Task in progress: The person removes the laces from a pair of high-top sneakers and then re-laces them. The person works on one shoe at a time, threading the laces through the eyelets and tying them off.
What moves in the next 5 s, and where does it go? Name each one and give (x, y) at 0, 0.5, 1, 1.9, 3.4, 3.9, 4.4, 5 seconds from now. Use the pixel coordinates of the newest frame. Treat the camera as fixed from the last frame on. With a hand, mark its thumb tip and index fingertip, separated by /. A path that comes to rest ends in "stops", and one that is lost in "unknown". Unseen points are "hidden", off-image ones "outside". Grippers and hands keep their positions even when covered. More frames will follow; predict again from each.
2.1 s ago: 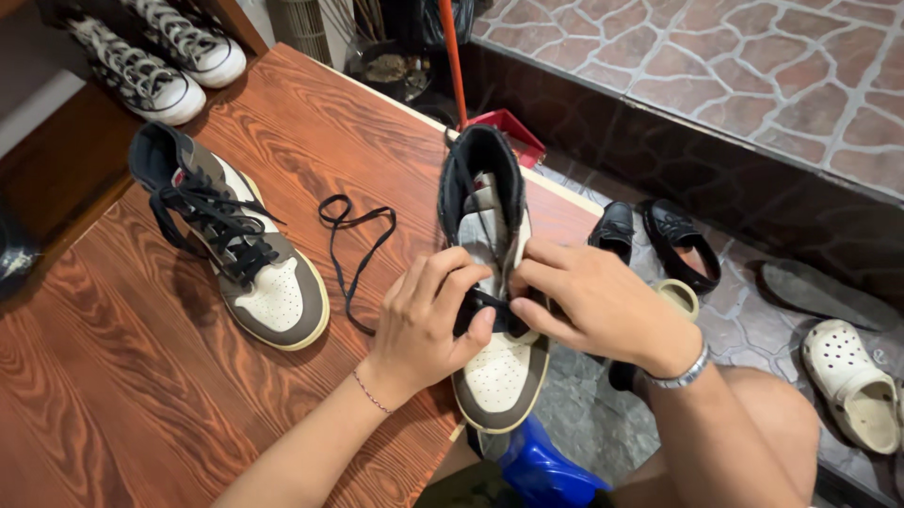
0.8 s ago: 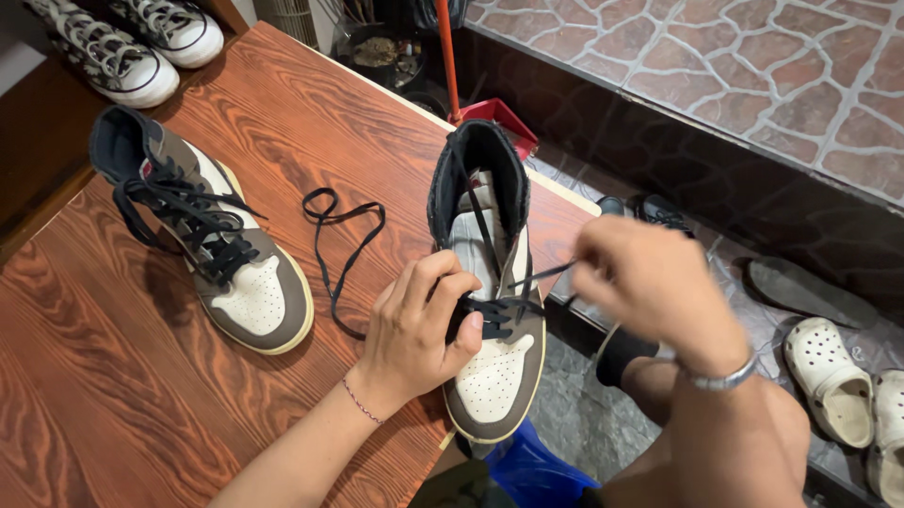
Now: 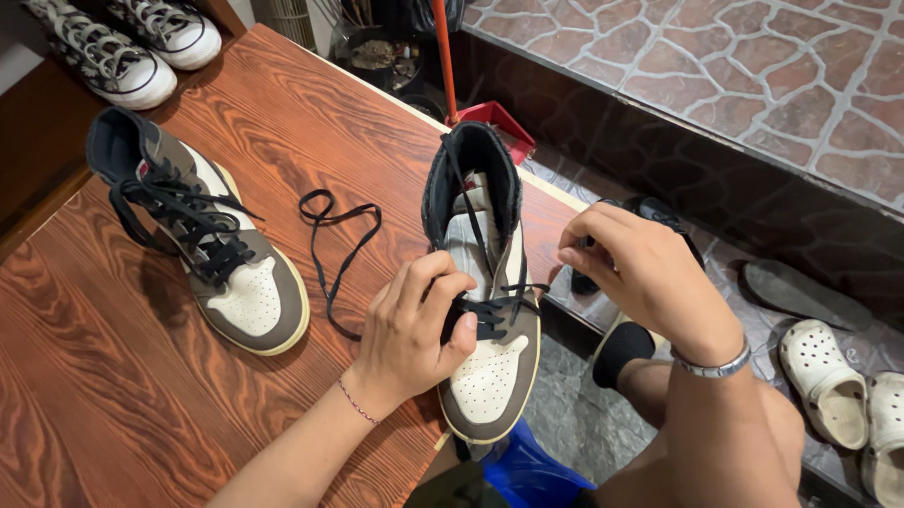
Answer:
black shoelace: (489, 309) (488, 306) (488, 305) (492, 303) (494, 308) (480, 305) (460, 311) (465, 295)
left hand: (470, 314)/(465, 281) (471, 314)/(466, 281) (470, 312)/(467, 277) (472, 312)/(469, 278) (471, 312)/(469, 280) (456, 293)/(448, 278) (412, 213)/(429, 169) (401, 5)/outside
right hand: (556, 262)/(566, 249) (578, 232)/(586, 225) (513, 296)/(521, 279) (571, 245)/(573, 224) (566, 254)/(579, 242) (479, 315)/(478, 282) (483, 313)/(490, 298) (477, 307)/(486, 290)

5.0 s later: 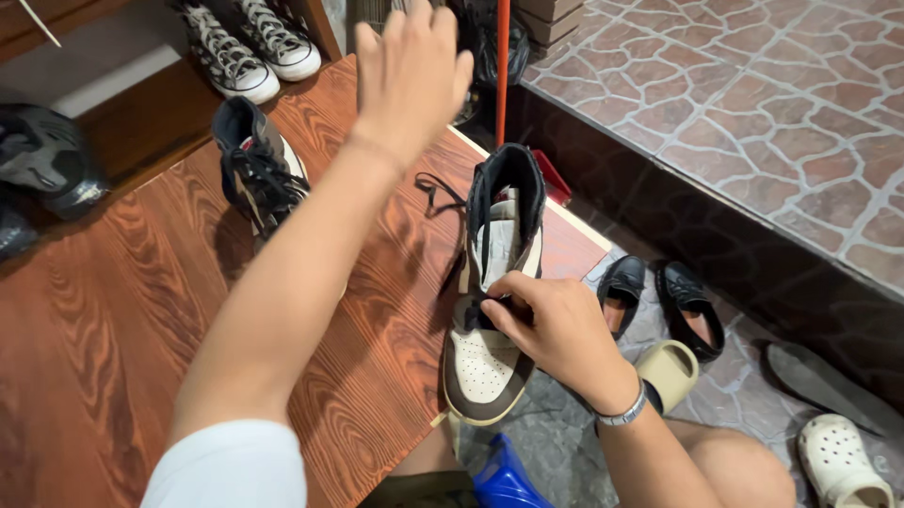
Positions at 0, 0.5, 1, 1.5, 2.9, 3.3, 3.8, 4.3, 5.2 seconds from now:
black shoelace: (479, 306) (483, 315) (474, 318) (477, 319) (470, 318) (481, 319) (489, 322) (494, 308) (526, 328)
left hand: (463, 64)/(442, 44) (474, 310)/(476, 296) (454, 348)/(429, 339) (381, 290)/(378, 267) (238, 239)/(250, 235) (446, 326)/(439, 299) (446, 285)/(463, 246) outside (516, 321)/(506, 314)
right hand: (486, 310)/(496, 297) (495, 327)/(503, 317) (493, 335)/(497, 317) (500, 340)/(508, 323) (499, 339)/(506, 321) (517, 324)/(518, 312) (532, 317)/(534, 301) (585, 273)/(592, 256) (523, 322)/(533, 304)

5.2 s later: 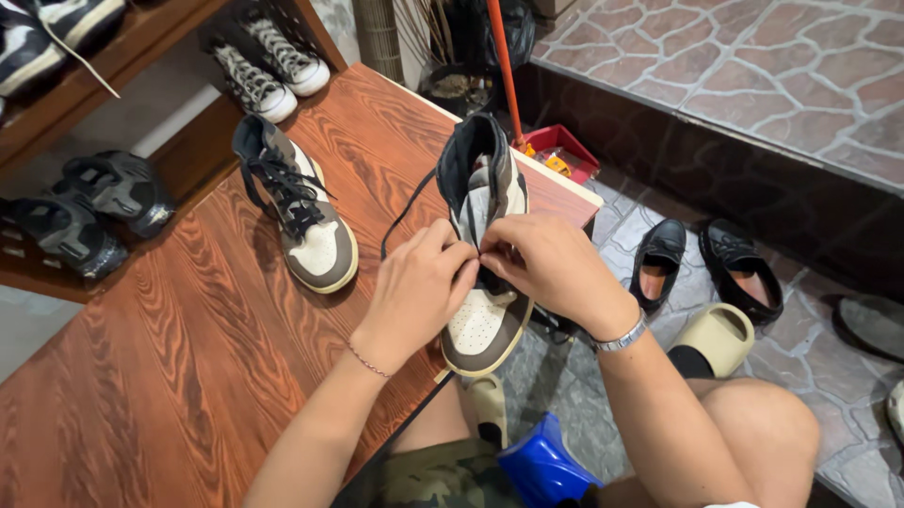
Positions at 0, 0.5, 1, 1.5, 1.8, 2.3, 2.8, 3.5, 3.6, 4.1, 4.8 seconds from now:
brown and white high-top sneaker: (486, 243) (484, 252) (478, 253) (477, 249) (476, 248) (474, 247) stops
black shoelace: (487, 271) (487, 278) (472, 274) (472, 274) (469, 276) (466, 274) (452, 274) stops
left hand: (477, 265)/(469, 260) (478, 277)/(468, 273) (466, 283)/(457, 273) (458, 277)/(452, 250) (449, 268)/(443, 258) (455, 276)/(450, 255) (420, 268)/(428, 240) (416, 251)/(419, 232) (434, 270)/(436, 246) (415, 255)/(401, 254) (439, 273)/(436, 266)
right hand: (482, 265)/(492, 249) (513, 269)/(510, 254) (505, 281)/(500, 259) (507, 277)/(500, 255) (505, 276)/(500, 254) (501, 274)/(496, 252) (498, 275)/(491, 253) (495, 277)/(488, 255) stops

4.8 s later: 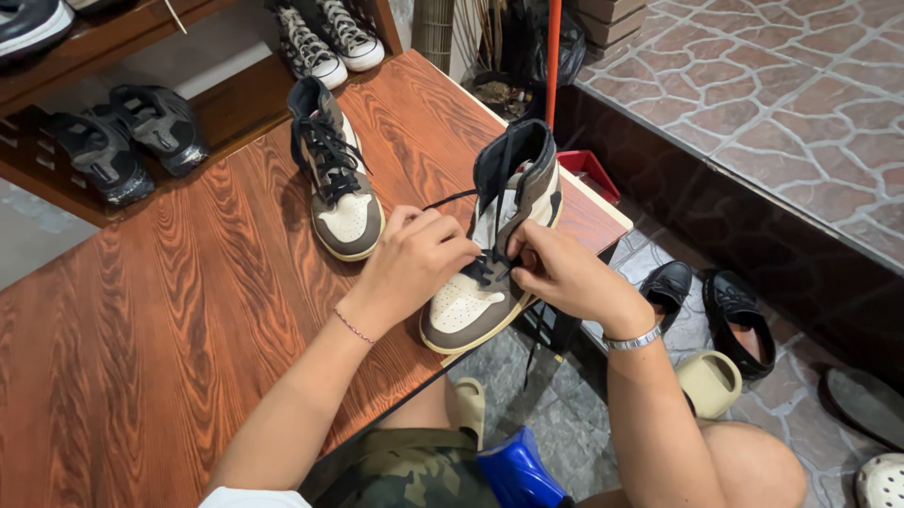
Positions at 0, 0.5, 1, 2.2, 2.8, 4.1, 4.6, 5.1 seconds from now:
brown and white high-top sneaker: (494, 243) (494, 242) (493, 241) (478, 236) (475, 238) (468, 230) stops
black shoelace: (483, 265) (474, 259) (474, 258) (448, 249) (439, 248) (432, 241) (428, 234) (434, 240)
left hand: (470, 259)/(469, 251) (419, 217)/(416, 191) (449, 238)/(444, 233) (430, 236)/(422, 233) (280, 171)/(275, 169) (370, 187)/(362, 189) (358, 185)/(365, 186) (434, 226)/(429, 213)
right hand: (515, 275)/(517, 253) (516, 274)/(517, 253) (516, 272)/(516, 252) (498, 287)/(489, 257) (497, 287)/(491, 258) (488, 288)/(482, 254) (482, 291)/(472, 249) (475, 258)/(478, 241)

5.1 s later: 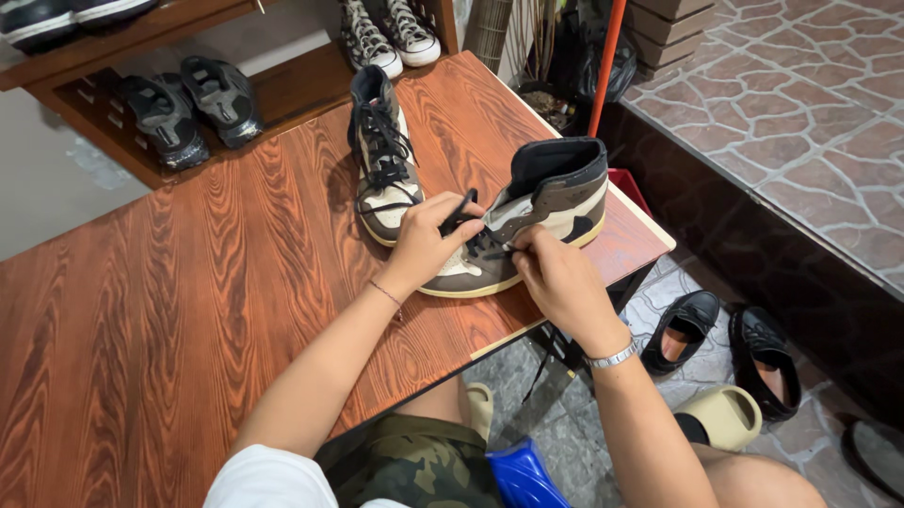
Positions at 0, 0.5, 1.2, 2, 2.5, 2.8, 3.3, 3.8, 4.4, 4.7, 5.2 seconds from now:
brown and white high-top sneaker: (514, 226) (515, 227) (514, 226) (512, 264) stops
black shoelace: (477, 237) (480, 234) (482, 240) (512, 285) (491, 292) (493, 286) (500, 288) (498, 289) (501, 285) (510, 293) (503, 286)
left hand: (479, 224)/(474, 211) (468, 219)/(478, 213) (476, 209)/(482, 205) (395, 216)/(387, 210) (450, 255)/(436, 236) (483, 273)/(485, 258) (487, 279)/(499, 261) stops
right hand: (515, 259)/(521, 243) (516, 254)/(523, 241) (506, 256)/(504, 227) (595, 216)/(601, 196) (510, 293)/(511, 282) (508, 295)/(510, 283) (520, 297)/(521, 292) (514, 312)/(522, 298) (509, 295)/(522, 278) (560, 303)/(572, 299) (521, 285)/(533, 273)

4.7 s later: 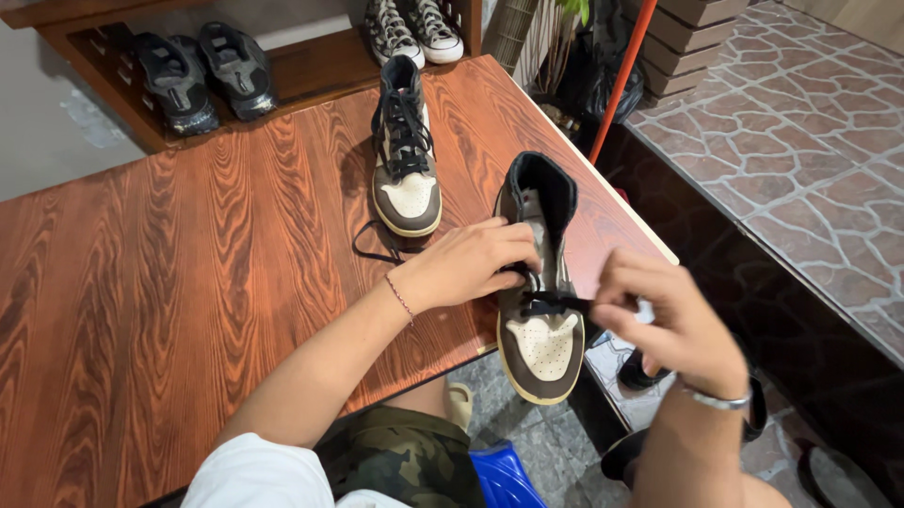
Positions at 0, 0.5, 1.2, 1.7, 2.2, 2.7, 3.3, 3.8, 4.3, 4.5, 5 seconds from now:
right hand: (593, 316)/(605, 314) (554, 294)/(565, 284) (650, 258)/(660, 254) (545, 298)/(553, 279) (673, 248)/(686, 243) (546, 293)/(553, 278) (619, 256)/(631, 244) (546, 293)/(554, 280) (622, 255)/(630, 242) (583, 265)/(586, 248) (600, 275)/(601, 270)

